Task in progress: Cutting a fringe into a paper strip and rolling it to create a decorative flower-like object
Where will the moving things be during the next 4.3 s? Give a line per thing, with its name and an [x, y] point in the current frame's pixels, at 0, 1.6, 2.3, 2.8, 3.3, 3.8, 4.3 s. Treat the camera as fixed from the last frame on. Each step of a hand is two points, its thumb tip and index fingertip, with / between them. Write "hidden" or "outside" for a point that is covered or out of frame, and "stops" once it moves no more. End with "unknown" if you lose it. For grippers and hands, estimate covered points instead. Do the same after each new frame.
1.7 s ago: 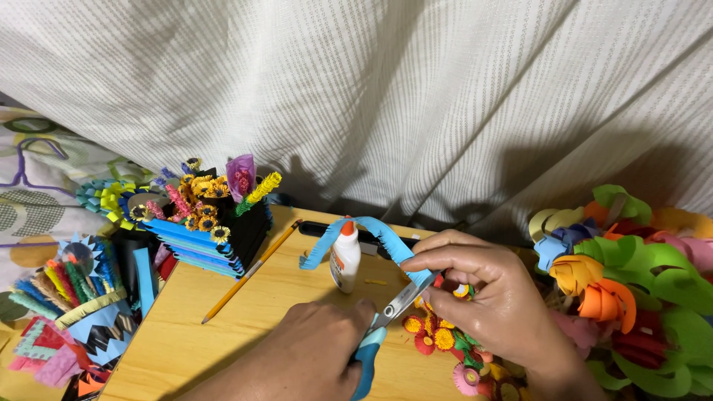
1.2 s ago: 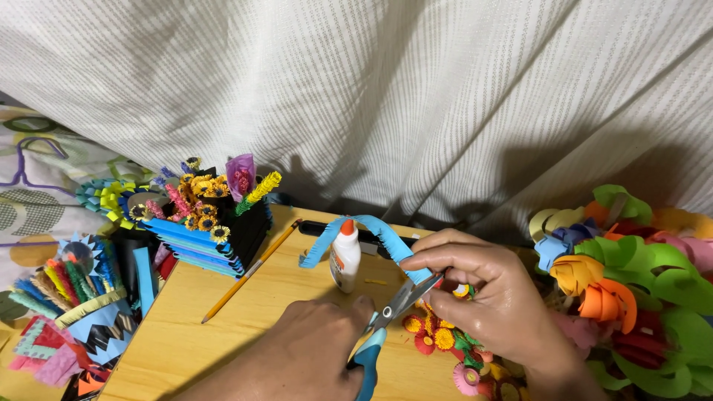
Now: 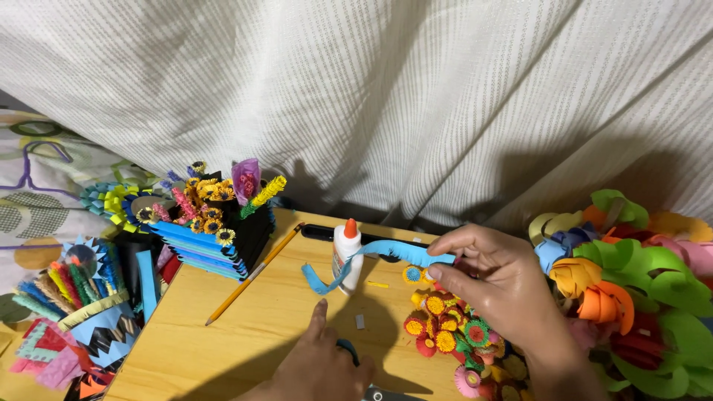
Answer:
blue fringed paper strip: [373, 247] [347, 274] [283, 295] [293, 312] [290, 305] [288, 305] [292, 293]
left hand: [354, 387]/[353, 372] outside [366, 327]/[358, 331] [379, 339]/[368, 347] [370, 324]/[360, 333] stops
right hand: [430, 272]/[431, 257] [387, 278]/[390, 266] [367, 327]/[375, 285] [367, 354]/[382, 293] [365, 350]/[367, 354] [367, 347]/[361, 352] [379, 334]/[371, 337]

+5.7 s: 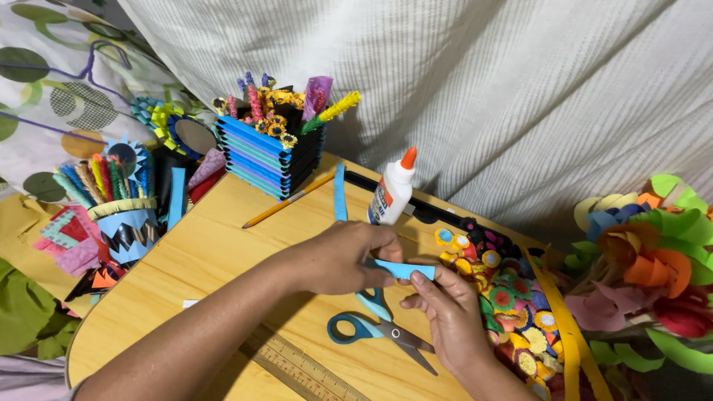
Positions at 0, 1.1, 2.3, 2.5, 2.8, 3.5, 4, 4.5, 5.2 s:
blue fringed paper strip: [390, 267] [343, 220] [309, 255] [305, 259] [305, 256] [305, 261] stops
left hand: [392, 280]/[391, 271] [405, 256]/[391, 269] [409, 270]/[399, 276] stops
right hand: [415, 277]/[406, 274] [410, 281]/[401, 266] [403, 286]/[403, 272] [401, 289]/[403, 281] [412, 282]/[407, 269] [409, 289]/[406, 262] [418, 282]/[408, 277] [412, 286]/[405, 268] [412, 287]/[406, 283]

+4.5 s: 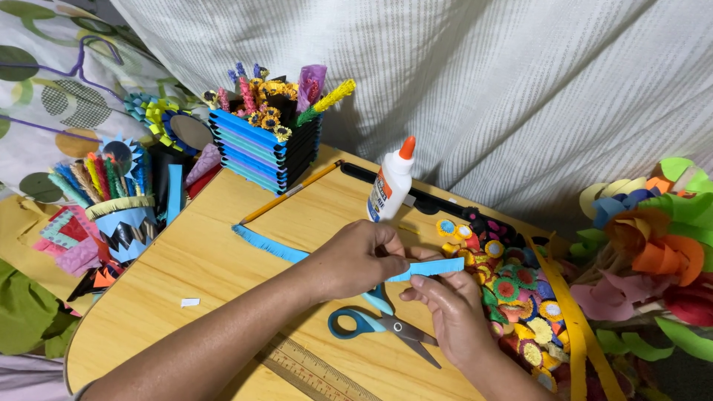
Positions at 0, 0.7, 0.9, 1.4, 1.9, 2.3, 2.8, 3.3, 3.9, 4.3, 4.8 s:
blue fringed paper strip: [299, 256] [299, 258] [301, 257] [302, 256] [300, 251] [301, 251] [296, 251] [290, 250] [387, 259] [396, 247] [414, 268]
left hand: [405, 263]/[400, 270] [405, 263]/[399, 271] [411, 265]/[402, 271] [408, 259]/[394, 269] [408, 260]/[392, 267] [411, 265]/[394, 269] [409, 263]/[395, 266] [405, 262]/[397, 264] [391, 275]/[411, 248] [396, 259]/[387, 274] [407, 269]/[402, 280]
right hand: [413, 278]/[406, 260] [412, 279]/[406, 275] [410, 278]/[406, 253] [404, 282]/[399, 260] [406, 279]/[397, 265] [408, 277]/[398, 267] [408, 276]/[397, 259] [412, 275]/[397, 274] [451, 254]/[440, 255] [448, 269]/[429, 236] [423, 275]/[419, 268]

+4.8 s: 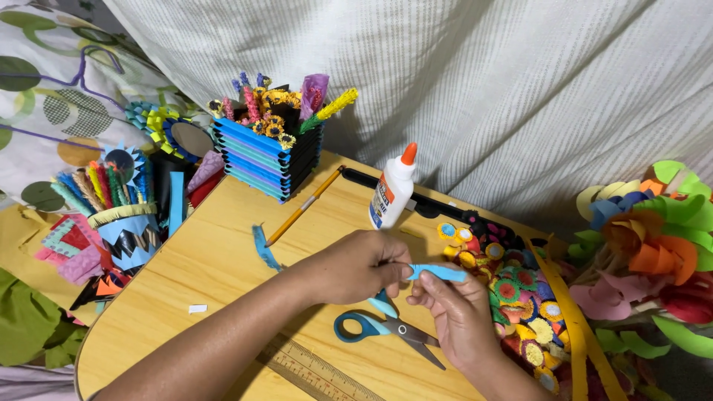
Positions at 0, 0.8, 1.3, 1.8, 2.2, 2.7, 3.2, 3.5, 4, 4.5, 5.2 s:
blue fringed paper strip: [414, 271] [312, 265] [412, 275] [380, 224] [398, 228] [397, 291] [339, 277] [339, 272] [341, 284] [345, 288] [339, 285]
left hand: [408, 272]/[404, 283] [411, 254]/[414, 256] [420, 233]/[417, 233] [367, 171]/[363, 174] [412, 240]/[400, 245] [411, 311]/[371, 291] [429, 306]/[448, 306] [435, 304]/[446, 309] [454, 333]/[454, 324] [449, 339]/[444, 344] [446, 331]/[443, 337]
right hand: [424, 277]/[420, 270] [426, 275]/[429, 268] [404, 303]/[389, 293] [410, 301]/[409, 274] [430, 295]/[430, 271] [457, 333]/[451, 306] [489, 329]/[464, 301] [469, 340]/[464, 300] [470, 340]/[459, 356] [479, 332]/[457, 335] [458, 349]/[449, 345]

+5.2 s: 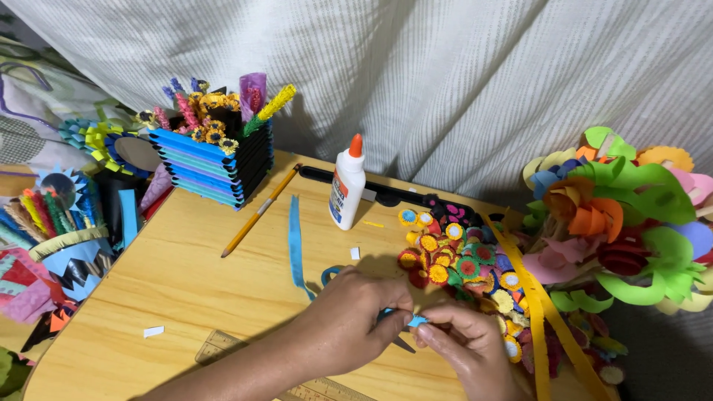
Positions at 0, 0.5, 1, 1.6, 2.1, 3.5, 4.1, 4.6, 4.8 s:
blue fringed paper strip: [300, 283] [311, 281] [314, 284] [314, 281] [316, 284] stops
left hand: [406, 314]/[403, 320] [411, 319]/[406, 315] [416, 321]/[403, 321] [414, 316]/[402, 316] [412, 317]/[406, 322] [415, 318]/[406, 323] [414, 319]/[403, 324] [421, 321]/[406, 325] [420, 321]/[407, 325]

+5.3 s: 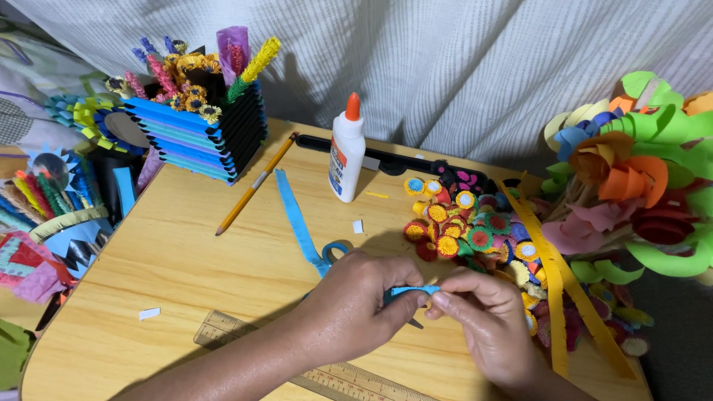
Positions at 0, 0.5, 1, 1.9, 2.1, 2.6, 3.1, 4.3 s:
blue fringed paper strip: [317, 263] [320, 267] [317, 269] [395, 272] [370, 276] [280, 302] [275, 308] [275, 310]
left hand: [421, 298]/[414, 301] [420, 294]/[413, 297] [421, 292]/[418, 298] [379, 279]/[376, 251] [369, 247]/[351, 226] [425, 298]/[419, 294] [426, 299]/[413, 297] [415, 299]/[405, 293]
right hand: [438, 298]/[435, 294] [432, 299]/[431, 294] [429, 305]/[424, 298] [455, 284]/[453, 275] [459, 280]/[458, 273] [442, 292]/[444, 293] [430, 302]/[430, 303] [430, 303]/[424, 291]

